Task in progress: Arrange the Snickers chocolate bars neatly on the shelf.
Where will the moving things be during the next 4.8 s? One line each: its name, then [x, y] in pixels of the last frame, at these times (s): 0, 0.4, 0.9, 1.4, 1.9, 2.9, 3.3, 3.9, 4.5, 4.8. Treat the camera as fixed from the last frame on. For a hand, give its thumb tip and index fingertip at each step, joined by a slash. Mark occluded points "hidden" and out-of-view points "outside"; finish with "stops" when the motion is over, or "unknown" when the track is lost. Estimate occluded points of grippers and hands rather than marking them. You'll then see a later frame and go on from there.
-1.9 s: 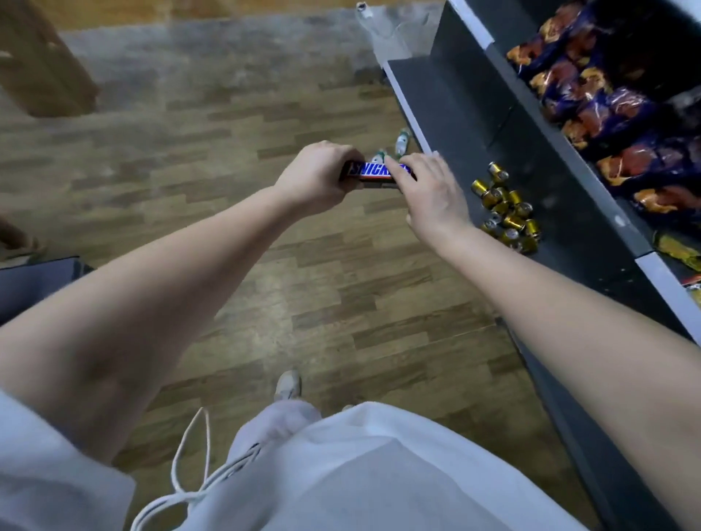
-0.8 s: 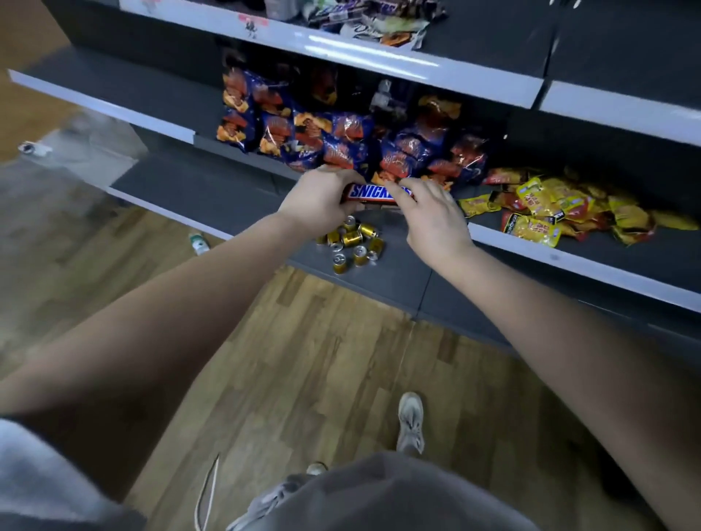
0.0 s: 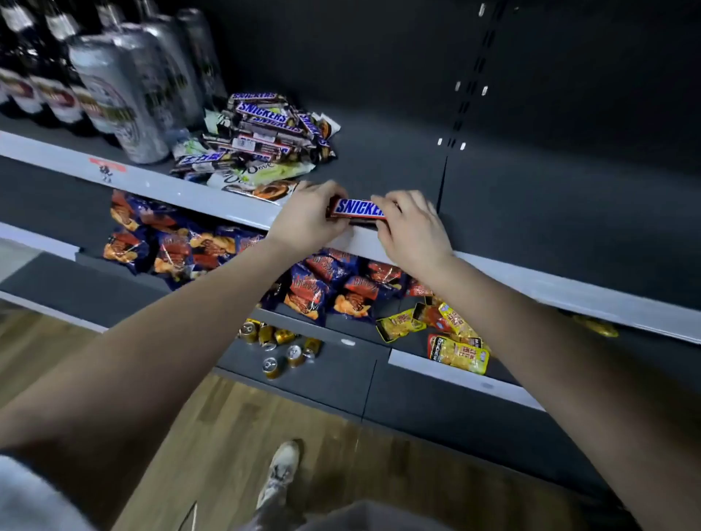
Snickers bar: [360, 209] [357, 184] [370, 166] [378, 149] [379, 142] [368, 129] [374, 131] stops
Snickers bar: [263, 113] [263, 113] [263, 113] [263, 113] [263, 113] [263, 113] [263, 113] [256, 114] [246, 99] [248, 66]
left hand: [342, 219]/[341, 199] [332, 181]/[334, 166] [339, 155]/[350, 143] [352, 140]/[357, 125] [349, 129]/[353, 119] [333, 97]/[339, 80] [258, 93]/[269, 86] [238, 129]/[236, 109] [217, 99]/[218, 87] [226, 80]/[227, 48]
right hand: [383, 225]/[379, 198] [364, 182]/[362, 170] [378, 167]/[375, 153] [393, 152]/[384, 137] [388, 144]/[389, 127] [365, 117]/[360, 105] [304, 113]/[299, 99] [249, 122]/[255, 105] [254, 108]/[247, 84] [267, 83]/[256, 56]

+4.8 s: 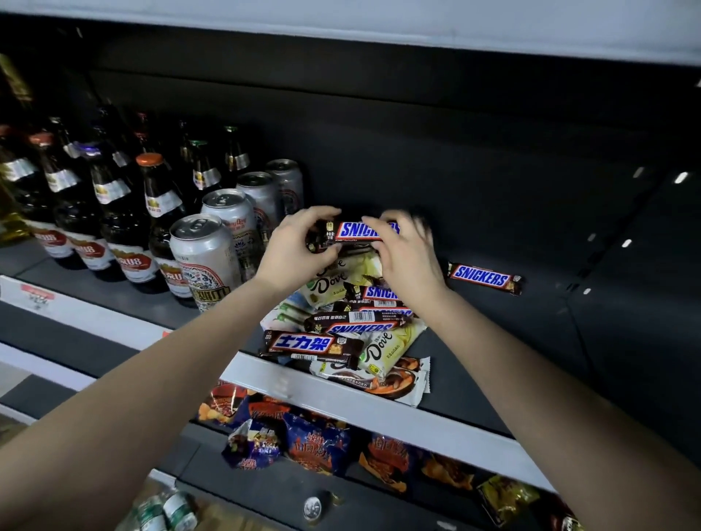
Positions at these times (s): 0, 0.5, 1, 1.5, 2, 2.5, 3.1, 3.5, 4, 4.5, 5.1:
Snickers bar: [361, 230] [473, 258] [499, 300] [484, 293] [480, 287] [479, 285] [483, 280] [488, 285] stops
left hand: [336, 246]/[339, 213] [445, 266]/[456, 243] [470, 300]/[480, 284] [460, 288]/[457, 272] [456, 279]/[453, 262] [452, 280]/[450, 262] [407, 255]/[415, 243] [381, 281]/[364, 271] [357, 262]/[349, 253] [321, 257]/[315, 235] [320, 251]/[314, 226]
right hand: [379, 244]/[368, 217] [489, 276]/[496, 246] [517, 314]/[509, 290] [501, 305]/[491, 283] [494, 299]/[491, 284] [492, 297]/[492, 279] [463, 275]/[461, 261] [401, 276]/[403, 256] [380, 256]/[376, 247] [361, 235]/[352, 219] [357, 249]/[347, 234]

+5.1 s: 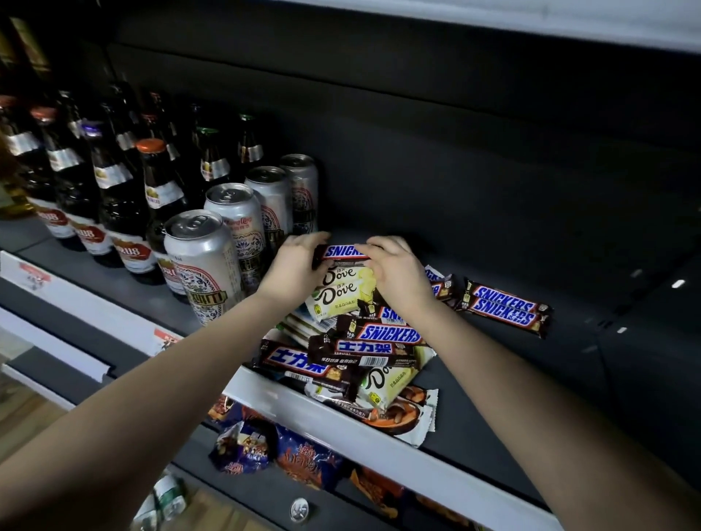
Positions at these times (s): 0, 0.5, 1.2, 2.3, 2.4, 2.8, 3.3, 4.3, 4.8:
Snickers bar: [347, 252] [426, 253] [528, 344] [506, 325] [507, 325] [516, 332] stops
Snickers bar: [390, 334] [390, 334] [390, 334] [390, 334] [390, 334] [383, 335] [375, 336] [373, 313] [375, 309]
left hand: [329, 257]/[325, 229] [401, 254]/[404, 233] [496, 338]/[506, 316] [474, 316]/[476, 292] [472, 317]/[470, 293] [421, 303]/[423, 278] [376, 321]/[364, 299] [353, 320]/[354, 296] [348, 318]/[352, 289]
right hand: [370, 258]/[360, 241] [450, 270]/[444, 250] [545, 372]/[539, 351] [511, 346]/[512, 330] [512, 343]/[508, 330] [465, 327]/[462, 307] [391, 322]/[386, 307] [399, 344]/[379, 307] [406, 355]/[384, 318]

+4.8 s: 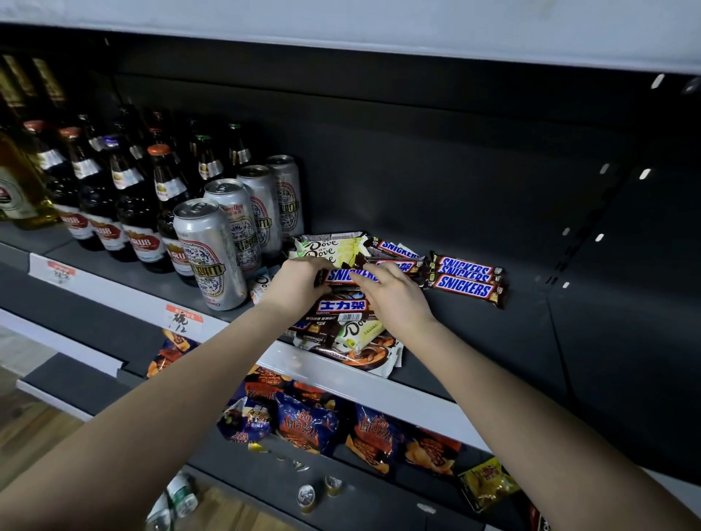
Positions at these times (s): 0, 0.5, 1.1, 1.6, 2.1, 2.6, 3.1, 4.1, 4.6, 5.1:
Snickers bar: [350, 276] [428, 278] [470, 318] [467, 297] [467, 293] [468, 292] [476, 298] stops
Snickers bar: [381, 281] [381, 281] [381, 281] [381, 281] [381, 281] [381, 281] [381, 279] [383, 260] [466, 290] [467, 309]
left hand: [328, 284]/[330, 261] [402, 280]/[411, 257] [439, 316]/[447, 299] [435, 296]/[442, 280] [436, 295]/[440, 280] [433, 293]/[437, 275] [407, 269]/[417, 255] [361, 269]/[359, 246] [436, 294]/[446, 273] [442, 308]/[448, 288]
right hand: [381, 315]/[360, 285] [457, 331]/[437, 293] [507, 349]/[468, 305] [494, 321]/[476, 294] [494, 324]/[484, 305] [491, 317]/[487, 300] [430, 294]/[425, 277] [405, 280]/[394, 252] [492, 318]/[482, 287] [490, 329]/[480, 302]

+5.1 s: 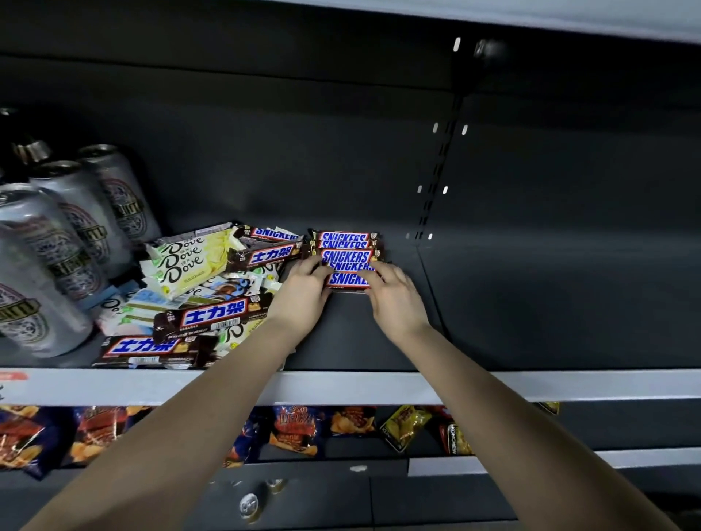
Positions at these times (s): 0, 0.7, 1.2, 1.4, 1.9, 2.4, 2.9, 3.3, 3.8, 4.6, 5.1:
Snickers bar: [350, 279] [350, 279] [347, 274] [345, 261] [348, 270] [347, 270] [347, 270] [347, 270] [348, 269] [356, 272] [356, 272]
left hand: [328, 283]/[330, 263] [323, 288]/[324, 271] [322, 280]/[320, 263] [319, 269]/[318, 255] [320, 281]/[322, 256] [322, 281]/[316, 257] [326, 280]/[321, 262] [328, 280]/[321, 261] [335, 285]/[322, 250] [301, 241]/[291, 214] [236, 267]/[234, 249]
right hand: [374, 292]/[362, 269] [371, 291]/[360, 270] [370, 287]/[357, 265] [369, 272]/[353, 252] [369, 285]/[360, 266] [361, 284]/[362, 261] [368, 283]/[365, 263] [364, 284]/[367, 262] [365, 284]/[366, 256] [315, 259]/[310, 237] [265, 262]/[257, 234]

